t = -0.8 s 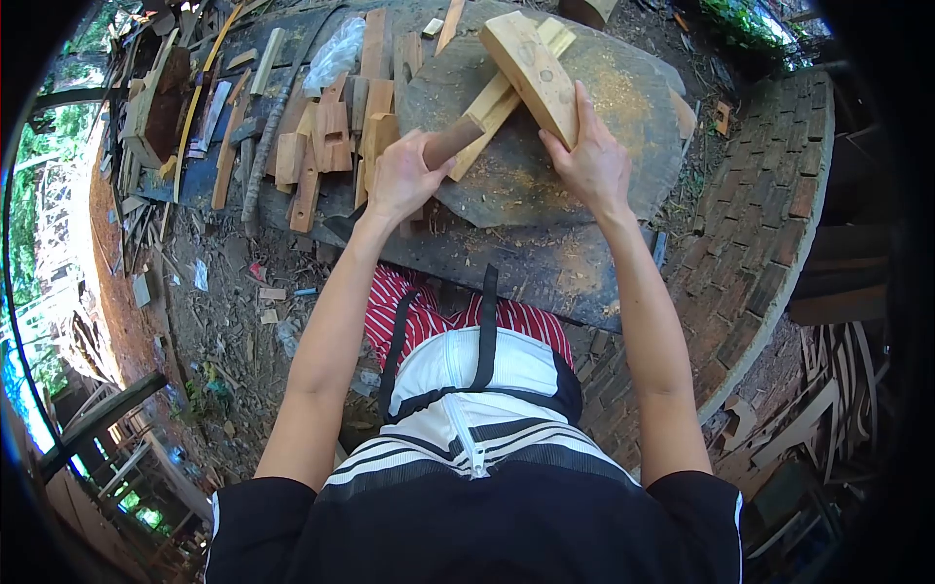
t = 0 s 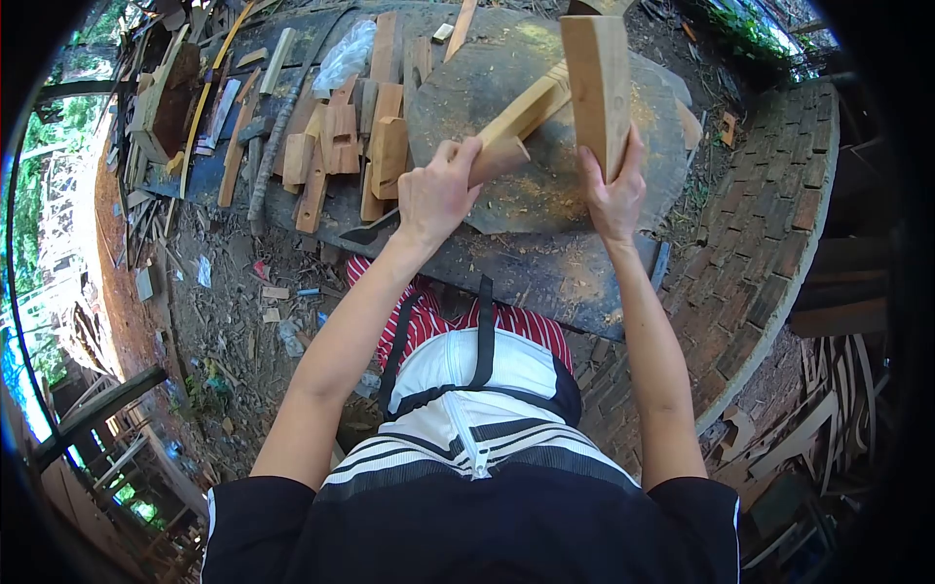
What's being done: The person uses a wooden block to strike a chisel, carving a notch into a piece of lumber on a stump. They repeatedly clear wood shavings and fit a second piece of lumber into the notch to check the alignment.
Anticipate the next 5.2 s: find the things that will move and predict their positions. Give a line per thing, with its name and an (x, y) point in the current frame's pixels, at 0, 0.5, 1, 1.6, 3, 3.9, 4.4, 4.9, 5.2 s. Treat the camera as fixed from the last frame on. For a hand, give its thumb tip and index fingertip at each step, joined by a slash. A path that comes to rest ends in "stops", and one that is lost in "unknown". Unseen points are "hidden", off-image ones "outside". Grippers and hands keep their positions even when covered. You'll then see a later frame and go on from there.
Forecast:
thick wooden striking block: (598, 91) (623, 106) (616, 101) (614, 94) (617, 99) (615, 98) (342, 80) (252, 267) (516, 121)
wide chisel with brown handle: (437, 191) (406, 149) (321, 148) hidden hidden hidden hidden hidden hidden
narrow chisel with grey handle: (365, 128) (365, 128) (365, 128) (365, 128) (319, 126) (343, 133) (337, 181) (353, 167) (362, 155)
long pale notched lumber: (523, 111) (523, 111) (523, 111) (523, 111) (523, 111) (523, 111) (523, 111) (483, 91) (472, 102)
left hand: (476, 188)/(474, 141) (437, 140)/(426, 127) (346, 131)/(336, 129) (342, 125)/(329, 97) (240, 82)/(259, 95) (308, 85)/(320, 115) (319, 159)/(333, 175) (334, 136)/(347, 156) (391, 119)/(388, 122)
right hand: (582, 146)/(629, 116) (609, 132)/(637, 122) (608, 129)/(627, 119) (605, 121)/(621, 111) (608, 123)/(620, 119) (606, 123)/(619, 118) (431, 193)/(455, 50) (373, 311)/(284, 244) (521, 209)/(569, 125)

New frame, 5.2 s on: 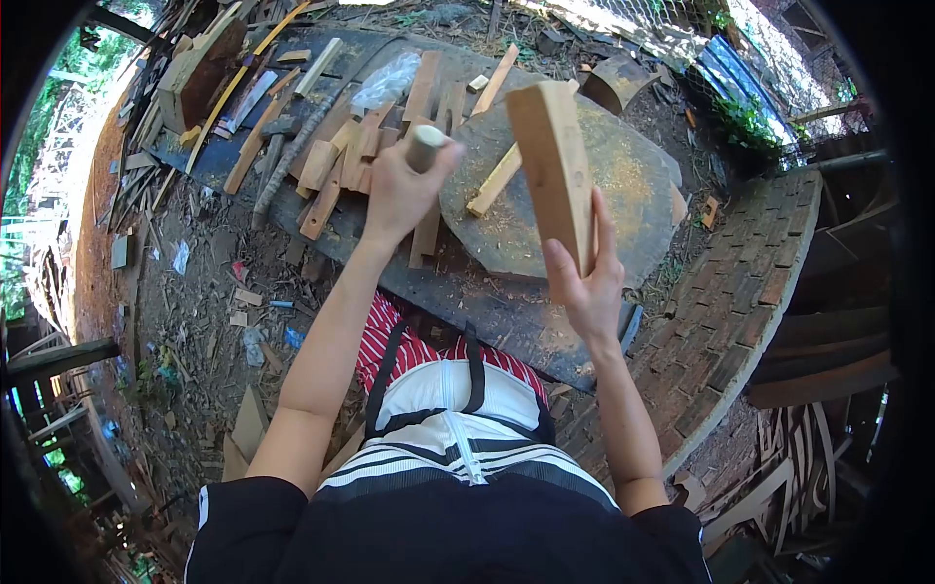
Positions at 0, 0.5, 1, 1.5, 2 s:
thick wooden striking block: (555, 175) (595, 209) stops
narrow chisel with grey handle: (412, 172) (420, 227) (445, 233) (424, 201) (420, 227)
long pale notched lumber: (519, 152) (535, 168) (547, 179) (547, 209) (550, 209)
left hand: (451, 148)/(442, 150) (469, 230)/(476, 192) (480, 235)/(470, 201) (459, 196)/(454, 172) (479, 223)/(477, 187)
right hand: (544, 248)/(595, 187) (585, 249)/(625, 214) (582, 242)/(619, 211) stops

